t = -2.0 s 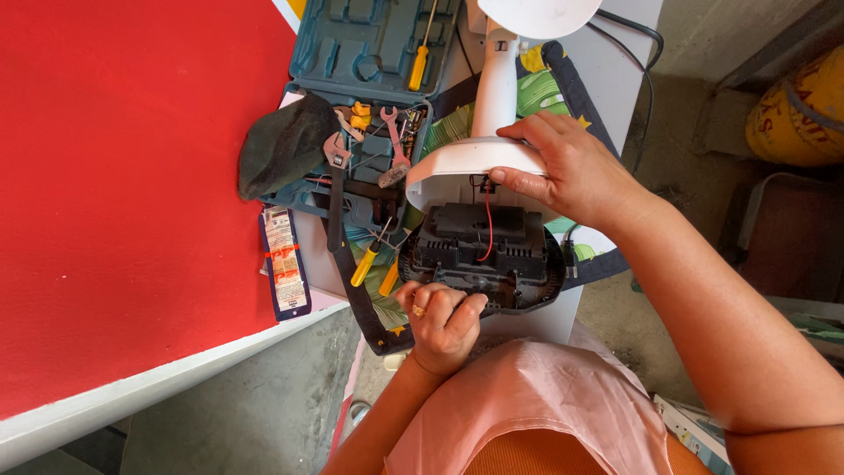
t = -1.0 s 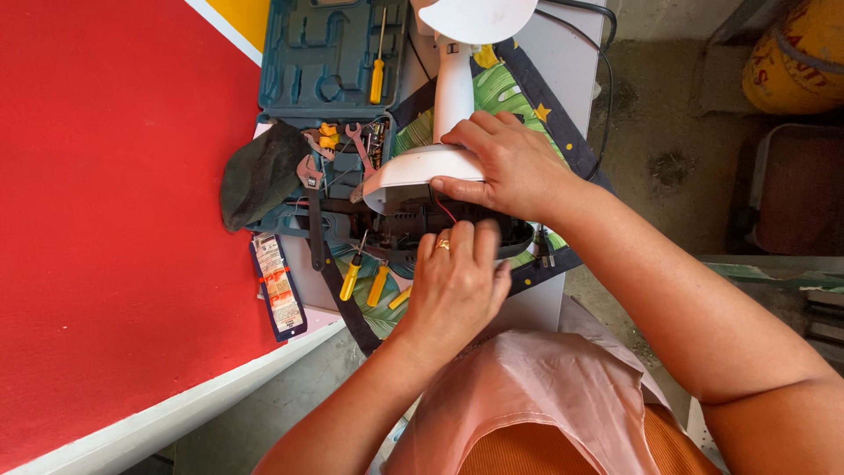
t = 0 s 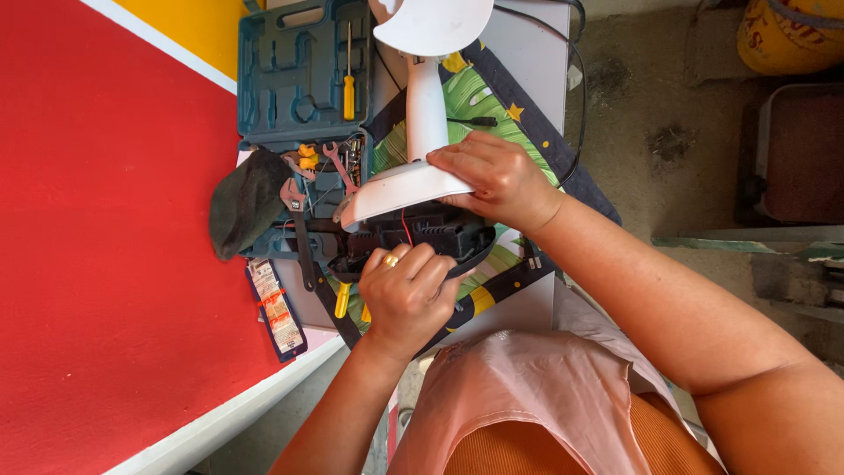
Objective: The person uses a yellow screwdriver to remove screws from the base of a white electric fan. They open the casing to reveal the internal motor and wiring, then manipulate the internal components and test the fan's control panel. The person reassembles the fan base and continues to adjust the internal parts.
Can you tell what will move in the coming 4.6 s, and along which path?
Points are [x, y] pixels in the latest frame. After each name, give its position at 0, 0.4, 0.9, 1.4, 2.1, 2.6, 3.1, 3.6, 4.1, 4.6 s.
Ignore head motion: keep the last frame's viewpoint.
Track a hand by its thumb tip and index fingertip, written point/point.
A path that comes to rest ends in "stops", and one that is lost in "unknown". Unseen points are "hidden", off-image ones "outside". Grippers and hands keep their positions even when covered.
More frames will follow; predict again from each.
white electric fan: [426, 116] [428, 115] [428, 115] [437, 117] [430, 103] [426, 112] [436, 105] [437, 101] [430, 94] [413, 99]
black fan base plate: [415, 243] [413, 263] [416, 268] [406, 245] [394, 230] [398, 238] [404, 236] [407, 239] [401, 246] [397, 252]
left hand: [453, 269]/[448, 273] [446, 301]/[448, 297] [453, 299]/[459, 307] [448, 272]/[460, 259] [422, 253]/[414, 209] [430, 246]/[414, 224] [456, 251]/[433, 227] [442, 250]/[430, 237] [441, 256]/[435, 239] [432, 252]/[433, 238]
right hand: [447, 198]/[435, 154] [443, 196]/[433, 156] [444, 201]/[437, 158] [464, 235]/[454, 168] [422, 209]/[432, 158] [424, 225]/[431, 170] [448, 229]/[431, 173] [451, 230]/[411, 167] [400, 213]/[378, 179] [345, 242]/[317, 206]

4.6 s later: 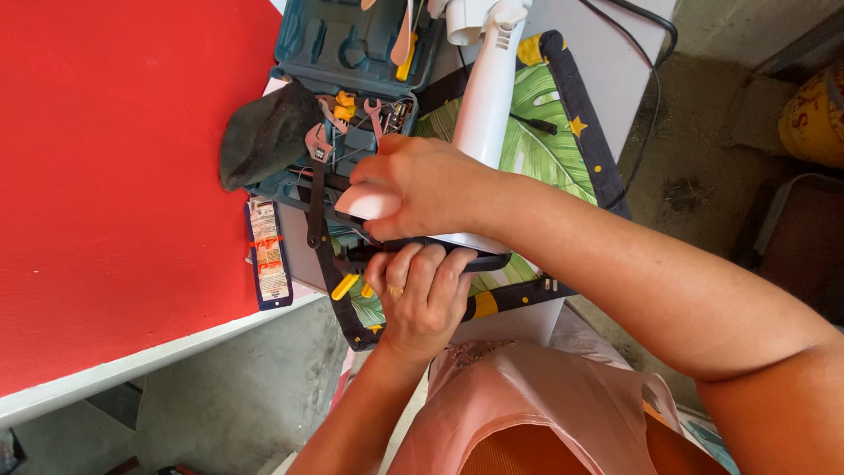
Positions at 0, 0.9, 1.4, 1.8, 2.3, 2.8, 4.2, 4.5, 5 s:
white electric fan: [485, 99] [474, 90] [461, 96] [447, 108] [449, 108] [495, 104] [493, 112] [497, 112] [485, 121]
left hand: [459, 263]/[467, 252] [480, 269]/[487, 258] [485, 274]/[487, 260] [491, 279]/[492, 262] [485, 286]/[488, 261] [478, 276]/[486, 264] [481, 272]/[498, 256] [473, 280]/[494, 260] [480, 280]/[501, 257]
right hand: [374, 234]/[351, 187] [422, 209]/[388, 168] [434, 203]/[396, 168] [435, 204]/[398, 169] [438, 212]/[397, 175] [426, 221]/[397, 160] [508, 245]/[469, 179] [503, 247]/[471, 187] [492, 256]/[465, 189]

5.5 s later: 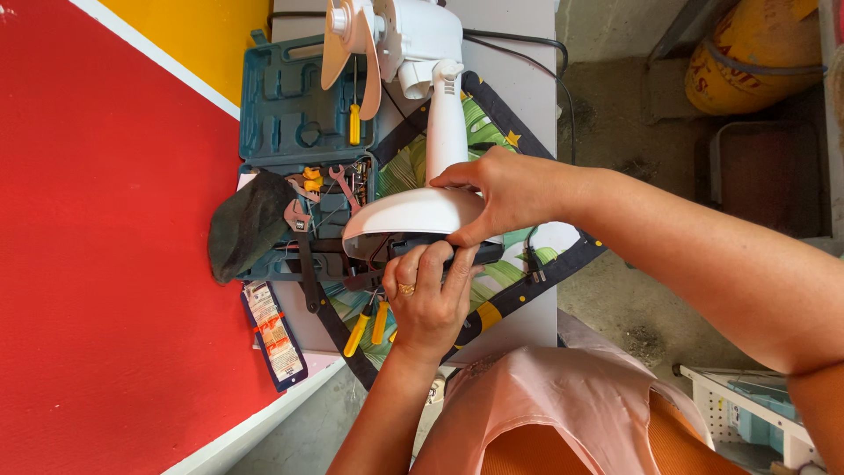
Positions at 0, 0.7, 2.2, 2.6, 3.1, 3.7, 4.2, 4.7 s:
white electric fan: [446, 139] [452, 137] [436, 135] [430, 132] [424, 136] [432, 128] [435, 134] [442, 142]
black fan base plate: [422, 260] [425, 269] [441, 270] [443, 278] [449, 291] [460, 293] [473, 283] [477, 284]
left hand: [473, 264]/[470, 240] [478, 268]/[479, 251] [444, 301]/[436, 280] [441, 318]/[439, 302] [452, 330]/[444, 325] [467, 337]/[460, 332] [525, 346]/[529, 305] [484, 315]/[478, 301]
right hand: [460, 243]/[438, 188] [474, 244]/[447, 190] [426, 222]/[403, 187] [419, 228]/[388, 193] [415, 238]/[381, 202] [423, 233]/[390, 197] [478, 218]/[444, 178] [470, 246]/[425, 197]

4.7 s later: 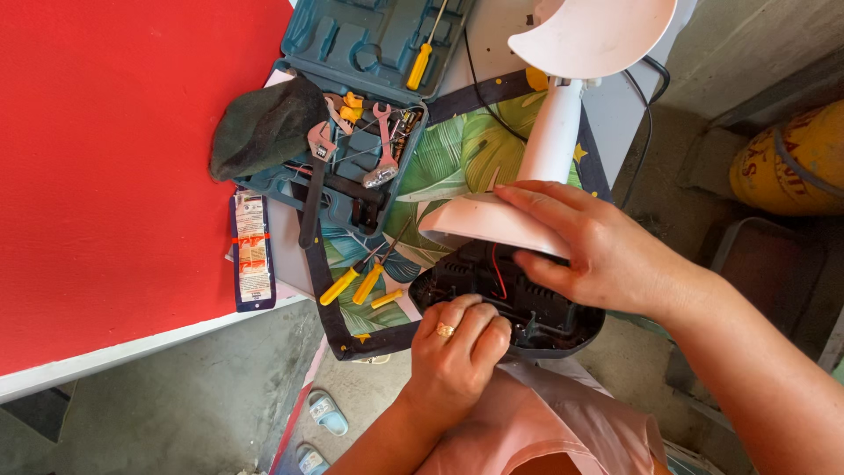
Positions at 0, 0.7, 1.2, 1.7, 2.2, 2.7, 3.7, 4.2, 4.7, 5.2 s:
white electric fan: [551, 139] [539, 144] [529, 139] [509, 154] [504, 153] [524, 144] [541, 78] [549, 80] [550, 119] [527, 105]
black fan base plate: [508, 303] [470, 299] [470, 298] [467, 302] [464, 289] [470, 288] [440, 185] [481, 196] [474, 232] [454, 249]
left hand: [502, 337]/[503, 322] [470, 335]/[466, 343] [475, 347]/[473, 349] [483, 338]/[480, 347] [481, 333]/[474, 348] [471, 323]/[470, 334] [391, 189]/[379, 154] [456, 210]/[441, 182] [477, 247]/[495, 240] [464, 271]/[468, 277]
right hand: [524, 263]/[501, 191] [513, 229]/[534, 187] [518, 225]/[535, 191] [529, 221]/[526, 210] [513, 242]/[509, 213] [637, 214]/[602, 207] [516, 242]/[533, 191] [543, 228]/[513, 210] [499, 246]/[493, 192] [496, 174]/[500, 137]

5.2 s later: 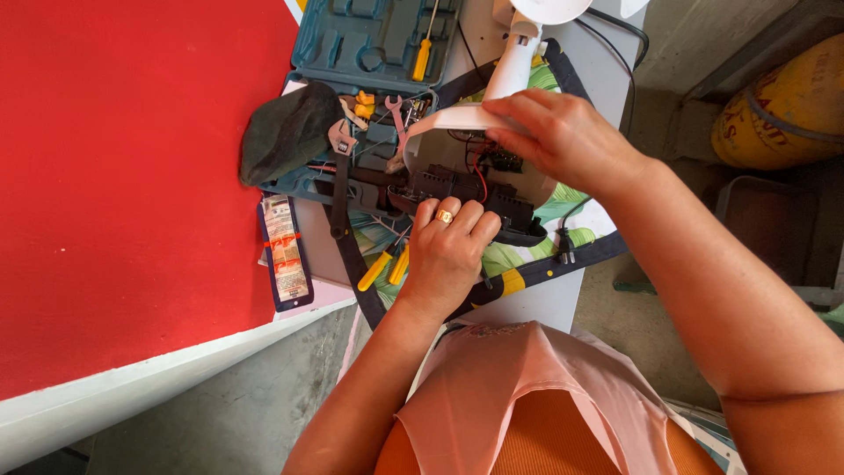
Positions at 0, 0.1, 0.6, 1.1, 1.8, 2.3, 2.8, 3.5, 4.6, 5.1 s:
white electric fan: [510, 73] [507, 72] [498, 78] [489, 81] [494, 80] [502, 68] [499, 67] [482, 93] [485, 83] [498, 66]
black fan base plate: [468, 208] [466, 210] [458, 214] [461, 200] [469, 208] [462, 235] [467, 235] [468, 237] [466, 212] [471, 202]
left hand: [480, 229]/[485, 231] [478, 234]/[483, 237] [501, 195]/[464, 162] [492, 175]/[453, 113] [513, 235]/[504, 207] [476, 267]/[481, 273] [480, 269]/[487, 275] [483, 268]/[490, 278] [514, 237]/[526, 209] [504, 239]/[517, 221]
right hand: [494, 137]/[491, 105] [494, 131]/[490, 101] [484, 120]/[482, 95] [480, 118]/[481, 95] [480, 134]/[489, 108] [464, 126]/[494, 103] [464, 127]/[494, 102] [499, 195]/[466, 204] [492, 138]/[485, 107] [501, 90]/[513, 74]

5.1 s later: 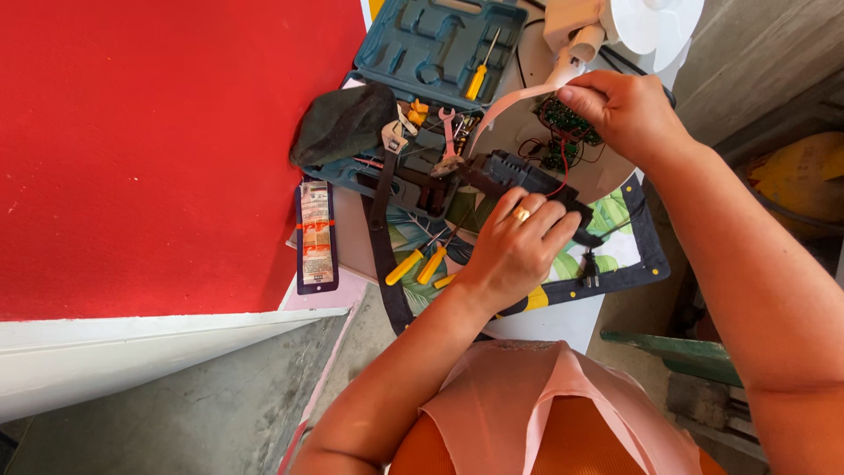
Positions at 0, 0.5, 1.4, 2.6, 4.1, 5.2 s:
white electric fan: [562, 77] [557, 80] [552, 76] [559, 69] [597, 66] [578, 65]
black fan base plate: [527, 193] [526, 188] [563, 184] [580, 185] [586, 186] [580, 177]
left hand: [554, 232]/[572, 216] [582, 246]/[587, 232] [518, 187]/[491, 143] [555, 208]/[543, 162] [545, 187]/[571, 160] [596, 205]/[613, 167]
right hand: [563, 98]/[571, 87] [591, 108]/[594, 98] [634, 137]/[615, 121] [581, 169]/[594, 120] [591, 168]/[611, 120] [591, 126]/[592, 118]

